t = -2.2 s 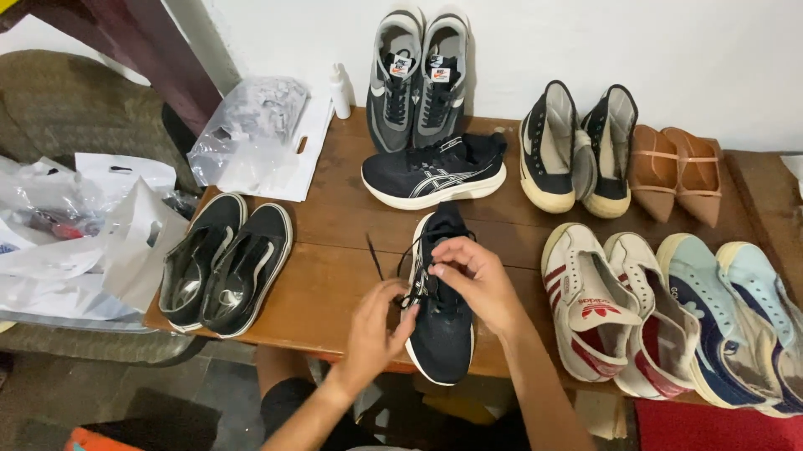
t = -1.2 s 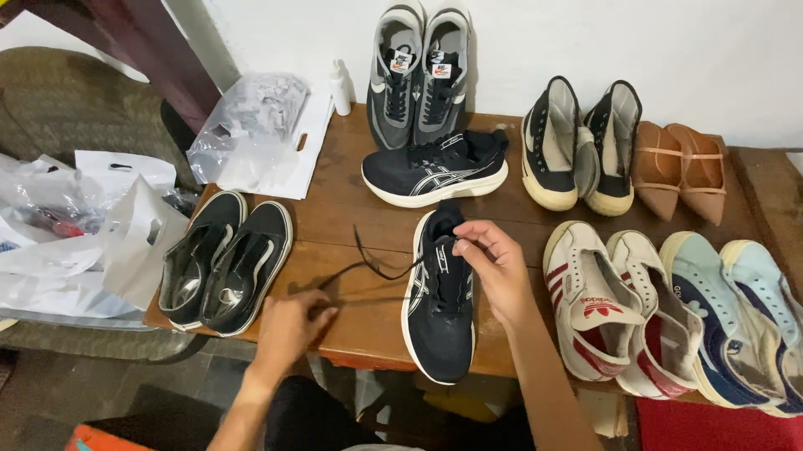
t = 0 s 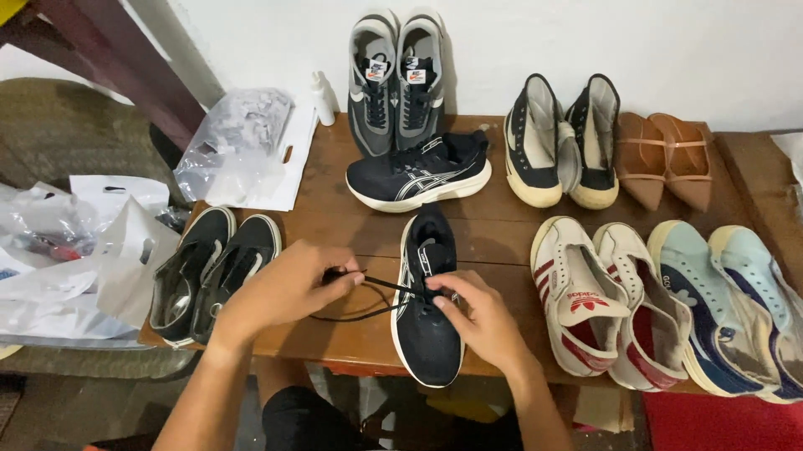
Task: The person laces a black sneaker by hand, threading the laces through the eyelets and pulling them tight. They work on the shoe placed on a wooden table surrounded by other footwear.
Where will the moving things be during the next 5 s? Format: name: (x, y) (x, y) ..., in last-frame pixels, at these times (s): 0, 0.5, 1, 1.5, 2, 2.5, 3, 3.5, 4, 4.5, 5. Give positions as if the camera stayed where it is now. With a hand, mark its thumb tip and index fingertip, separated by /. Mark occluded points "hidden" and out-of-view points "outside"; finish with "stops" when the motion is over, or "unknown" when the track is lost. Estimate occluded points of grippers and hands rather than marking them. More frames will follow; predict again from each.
left hand: (355, 280)/(341, 289) (355, 275)/(343, 286) (320, 270)/(318, 283) (276, 267)/(292, 265) (285, 286)/(287, 286) (294, 284)/(315, 267) (322, 271)/(325, 258) (392, 293)/(395, 289) (407, 283)/(401, 279) (405, 288)/(401, 282) (407, 291)/(399, 285)
right hand: (437, 301)/(425, 282) (452, 295)/(440, 279) (517, 312)/(511, 301) (497, 319)/(496, 303) (503, 305)/(501, 300) (512, 315)/(514, 308) (510, 322)/(505, 319) (513, 317)/(525, 290) (431, 290)/(430, 283) (430, 288)/(427, 287) (428, 288)/(420, 291)

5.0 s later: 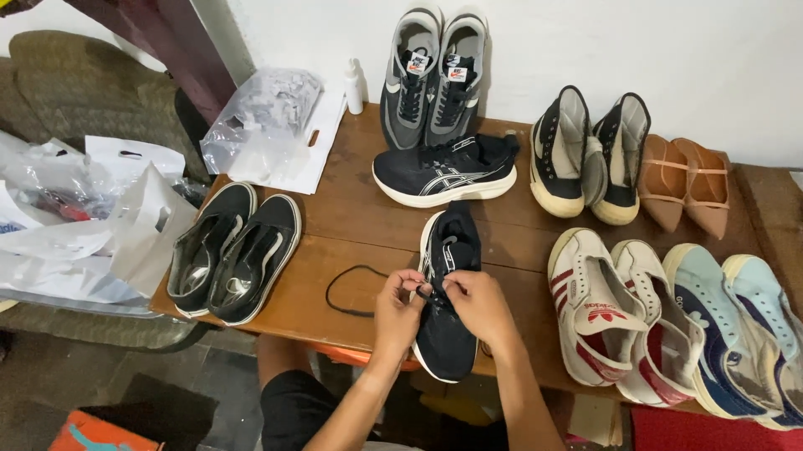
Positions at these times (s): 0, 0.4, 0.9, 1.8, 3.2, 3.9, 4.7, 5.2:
left hand: (430, 285)/(422, 279) (431, 286)/(424, 273) (437, 289)/(446, 288) (439, 289)/(439, 283) (438, 287)/(440, 281) (435, 285)/(435, 276) (436, 285)/(438, 282) (369, 252)/(372, 255)
right hand: (450, 285)/(441, 287) (451, 285)/(441, 287) (450, 285)/(440, 288) (445, 286)/(439, 289) (451, 286)/(450, 278) (456, 291)/(452, 284) (451, 285)/(451, 286) (507, 283)/(507, 285)

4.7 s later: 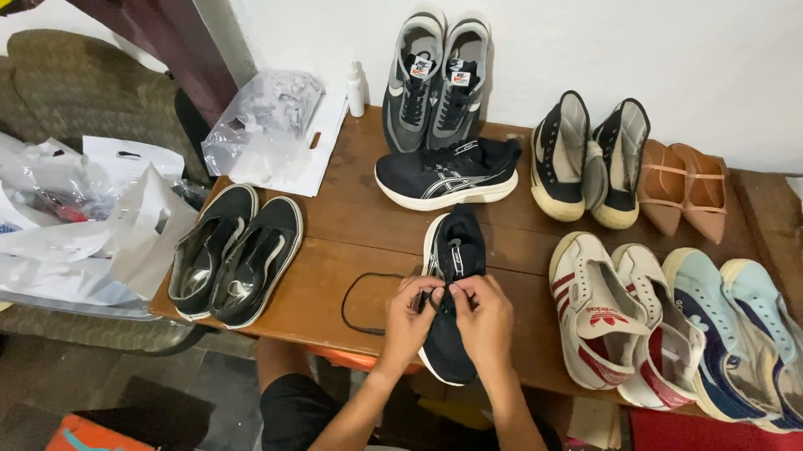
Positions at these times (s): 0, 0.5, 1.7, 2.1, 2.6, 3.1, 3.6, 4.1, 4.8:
black running sneaker with white sole: (452, 297) (452, 296) (447, 293) (445, 293) (426, 294) (422, 294) (431, 294) stops
black shoelace: (432, 296) (433, 286) (492, 293) (521, 308) (468, 295) (444, 293) (449, 289) stops
left hand: (442, 288)/(444, 285) (376, 255)/(379, 258) (468, 247)/(471, 234) (479, 262)/(446, 259) (454, 275)/(417, 257) (451, 271)/(423, 266) (456, 269)/(424, 265) (459, 271)/(436, 269) (467, 273)/(441, 272)
right hand: (456, 288)/(456, 289) (513, 287)/(512, 289) (684, 331)/(675, 330) (786, 381)/(781, 382) (641, 275)/(642, 263) (446, 302)/(451, 297) (458, 287)/(458, 290) (465, 284)/(462, 289) (469, 288)/(471, 295)

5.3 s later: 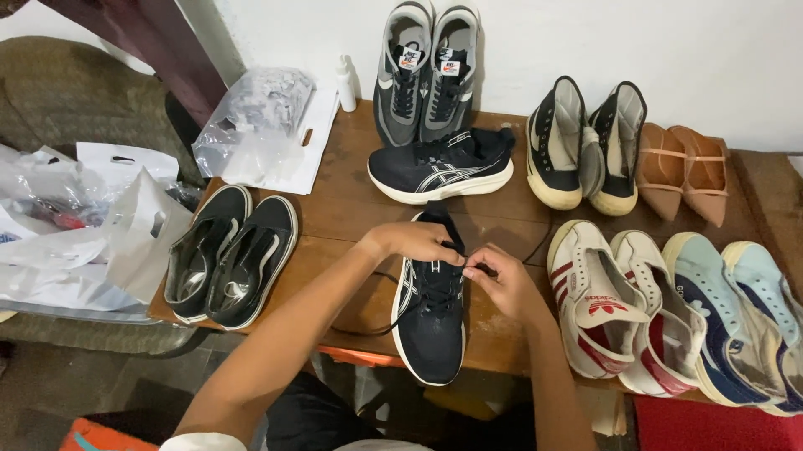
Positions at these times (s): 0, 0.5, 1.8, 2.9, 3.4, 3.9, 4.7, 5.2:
black shoelace: (449, 278) (448, 280) (385, 281) (457, 294) (471, 293) (500, 298) (437, 292) (409, 304)
left hand: (464, 260)/(435, 264) (467, 261)/(436, 264) (358, 246)/(346, 227) (400, 289)/(418, 273) (445, 307)/(450, 295) (502, 311)/(515, 304) (394, 315)/(401, 314) (321, 328)/(308, 347)
right hand: (465, 273)/(469, 272) (466, 276)/(468, 274) (419, 304)/(416, 303) (556, 269)/(582, 261) (667, 241)/(692, 225) (613, 244)/(611, 220) (535, 266)/(535, 258) (492, 288)/(489, 281)

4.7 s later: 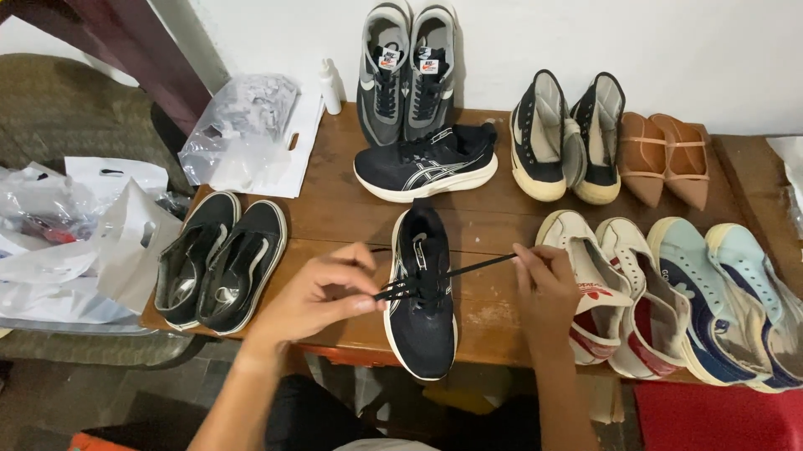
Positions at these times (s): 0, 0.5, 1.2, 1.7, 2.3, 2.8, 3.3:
black shoelace: (422, 282) (397, 297) (409, 303) (393, 291) stops
left hand: (378, 305)/(385, 304) (309, 323)/(298, 343) (405, 302)/(413, 295) (433, 291)/(434, 285) (440, 284)/(438, 278) (446, 281)/(441, 280) (446, 282)/(443, 282)
right hand: (519, 254)/(518, 246) (479, 278)/(476, 271) (451, 281)/(459, 276) (449, 281)/(456, 279) (452, 282)/(460, 279) (452, 285)/(459, 282) (453, 282)/(453, 278)

